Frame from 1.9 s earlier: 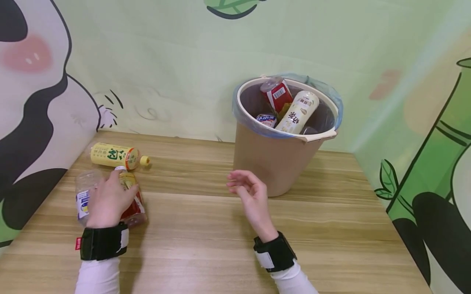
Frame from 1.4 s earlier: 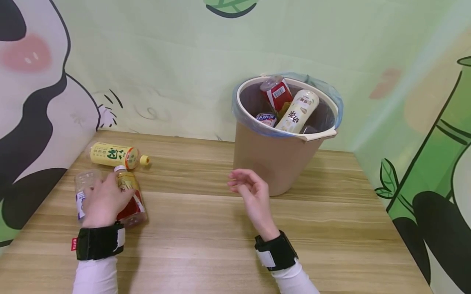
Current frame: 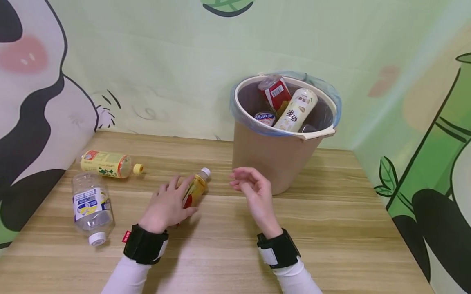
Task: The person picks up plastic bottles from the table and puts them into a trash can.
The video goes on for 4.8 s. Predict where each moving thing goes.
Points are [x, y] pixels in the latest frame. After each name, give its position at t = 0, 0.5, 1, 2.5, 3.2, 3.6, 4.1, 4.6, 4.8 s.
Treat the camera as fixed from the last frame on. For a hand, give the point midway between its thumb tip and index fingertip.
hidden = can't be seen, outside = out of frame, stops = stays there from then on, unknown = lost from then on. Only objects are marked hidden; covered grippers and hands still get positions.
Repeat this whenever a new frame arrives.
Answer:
bottle with red and gold label and white cap: [191, 194] [193, 191] [199, 184] [231, 195] [232, 195] [236, 193] [257, 163] [322, 90] [329, 83]
left hand: [197, 188] [197, 186] [201, 172] [216, 175] [213, 175] [212, 172] [229, 140] [250, 127] [249, 128]
right hand: [235, 174] [235, 174] [236, 172] [228, 170] [229, 170] [230, 169] [256, 141] [330, 78] [329, 73]

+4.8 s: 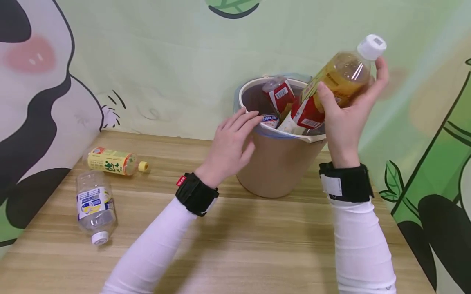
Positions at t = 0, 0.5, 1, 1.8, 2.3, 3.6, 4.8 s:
bottle with red and gold label and white cap: [335, 86] [322, 97] [321, 99] [296, 92] [266, 112] stops
clear bottle with blue and white label: [95, 206] [95, 206] [95, 206] [95, 206] [95, 206] hidden [136, 194]
left hand: [253, 129] [253, 130] [254, 130] [254, 131] [251, 132] [121, 161] [141, 184]
right hand: [335, 75] [308, 93] [307, 97] [304, 93] [293, 109] [243, 172] [243, 172]

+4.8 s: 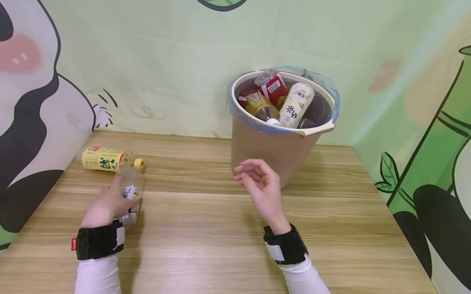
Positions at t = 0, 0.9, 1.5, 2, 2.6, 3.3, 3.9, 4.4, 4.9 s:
clear bottle with blue and white label: [130, 194] [188, 193] [189, 188] [220, 180] [230, 184] [227, 188] [232, 183] [292, 90] [324, 77]
left hand: [136, 184] [196, 181] [196, 172] [213, 165] [212, 164] [202, 161] [201, 153] [240, 129] [249, 129]
right hand: [238, 169] [240, 168] [239, 168] [233, 164] [231, 166] [227, 170] [234, 162] [298, 78] [326, 66]

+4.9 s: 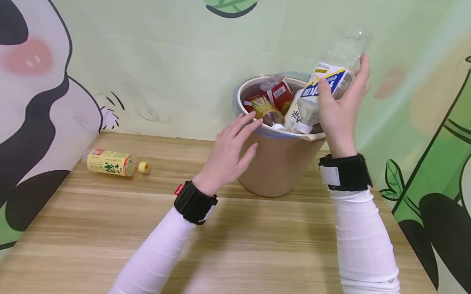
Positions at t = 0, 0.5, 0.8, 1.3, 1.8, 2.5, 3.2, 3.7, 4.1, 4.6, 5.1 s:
clear bottle with blue and white label: [330, 82] [314, 108] stops
bottle with yellow label and yellow cap: [115, 163] [115, 163] [115, 163] [115, 163] [115, 163] [115, 163] [115, 163] [115, 163] [118, 162] [188, 179] [205, 195]
right hand: [332, 72] [304, 96] [296, 107] [295, 114] [265, 164] [238, 180] [227, 178] [214, 178] [214, 178] [223, 177] [228, 176]

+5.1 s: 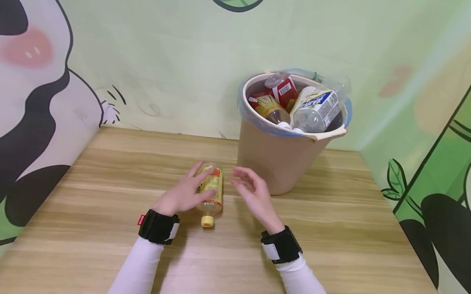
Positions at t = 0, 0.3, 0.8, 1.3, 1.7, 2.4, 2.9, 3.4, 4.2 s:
bottle with yellow label and yellow cap: [210, 193] [213, 194] [212, 193] [212, 191] [216, 181] [235, 179] [233, 177] [240, 152] [287, 67]
left hand: [215, 176] [216, 174] [220, 180] [219, 180] [217, 170] [221, 165] [208, 160] [209, 158] [213, 161]
right hand: [231, 174] [235, 173] [238, 172] [241, 170] [241, 170] [236, 168] [234, 168] [238, 145] [279, 70]

